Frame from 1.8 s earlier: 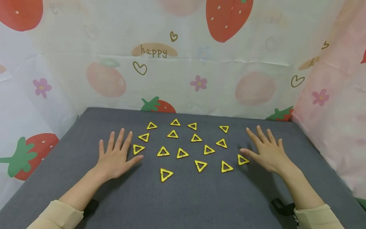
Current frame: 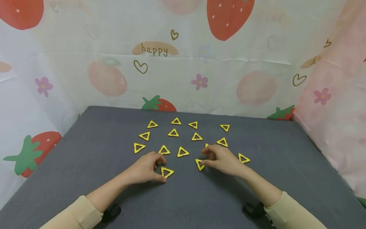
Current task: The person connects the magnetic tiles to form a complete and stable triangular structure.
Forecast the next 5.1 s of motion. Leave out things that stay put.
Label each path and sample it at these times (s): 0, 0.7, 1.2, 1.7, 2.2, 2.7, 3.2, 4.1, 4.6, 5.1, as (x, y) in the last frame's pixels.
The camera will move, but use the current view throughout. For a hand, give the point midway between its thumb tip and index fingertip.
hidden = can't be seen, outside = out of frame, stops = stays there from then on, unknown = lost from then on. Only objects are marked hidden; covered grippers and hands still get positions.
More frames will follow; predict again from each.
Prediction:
yellow and red triangular magnetic tile: (166, 172) (166, 172) (166, 172) (167, 171) (169, 172) (182, 183) (190, 187) stops
left hand: (165, 169) (166, 169) (165, 170) (166, 169) (168, 165) (180, 175) (187, 179) (187, 184) stops

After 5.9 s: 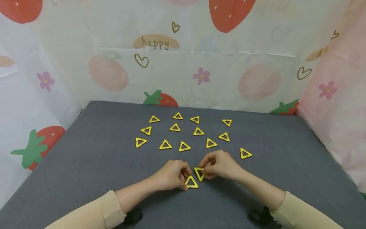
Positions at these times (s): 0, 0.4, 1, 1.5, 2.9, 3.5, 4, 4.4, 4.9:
left hand: (187, 179) (187, 179) (187, 178) (187, 179) (186, 167) (183, 142) stops
right hand: (198, 166) (196, 169) (196, 170) (196, 174) (193, 175) stops

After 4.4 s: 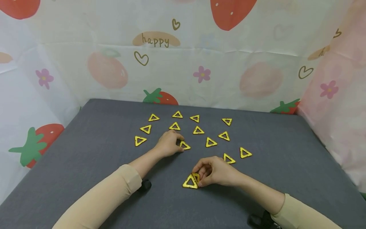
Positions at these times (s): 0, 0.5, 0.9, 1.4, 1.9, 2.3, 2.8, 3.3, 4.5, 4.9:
yellow and red triangular magnetic tile: (185, 146) (184, 146) (184, 149) (181, 154) (181, 170) (184, 177) (184, 179) (187, 176) (188, 179) (187, 180)
left hand: (182, 142) (183, 143) (183, 143) (180, 149) (182, 161) (184, 167) (186, 169) (186, 173) (188, 175) (184, 164)

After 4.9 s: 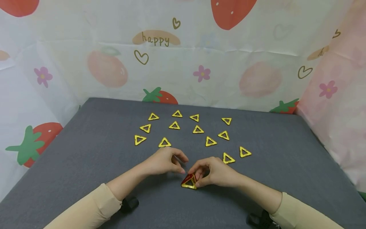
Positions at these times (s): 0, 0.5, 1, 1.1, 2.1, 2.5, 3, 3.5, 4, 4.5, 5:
yellow and red triangular magnetic tile: (165, 142) (165, 142) (165, 142) (165, 142) (166, 146) (176, 153) (180, 162) (182, 169) (187, 182) stops
left hand: (184, 163) (167, 136) (164, 138) (164, 138) (166, 141) (174, 149) (177, 157) (182, 161) (188, 176) stops

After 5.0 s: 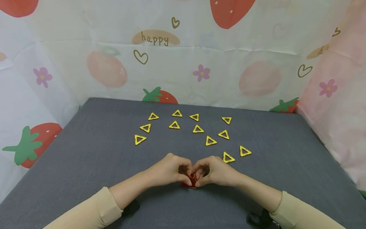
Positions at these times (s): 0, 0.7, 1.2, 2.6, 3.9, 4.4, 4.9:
yellow and red triangular magnetic tile: hidden hidden hidden (191, 182) (254, 138) (265, 139) (265, 142)
yellow and red triangular magnetic tile: (194, 178) (193, 178) (193, 178) (194, 176) (256, 134) (267, 136) (266, 138)
yellow and red triangular magnetic tile: hidden hidden hidden (187, 178) (250, 134) (262, 136) (262, 138)
yellow and red triangular magnetic tile: (189, 183) (189, 182) (190, 182) (191, 180) (254, 136) (266, 138) (265, 140)
left hand: (188, 177) (188, 175) (187, 176) (182, 168) (168, 162) stops
right hand: (189, 175) (189, 175) (188, 176) (189, 173) (248, 132) (258, 133) (258, 134)

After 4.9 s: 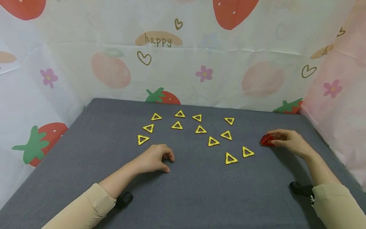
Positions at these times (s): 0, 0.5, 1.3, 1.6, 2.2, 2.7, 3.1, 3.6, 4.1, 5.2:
left hand: (171, 164) (171, 164) (171, 164) (171, 164) (171, 164) (171, 161) (157, 138) (142, 133) (143, 135) (144, 136)
right hand: (261, 135) (260, 135) (237, 126) (224, 128) (209, 133) (207, 137) stops

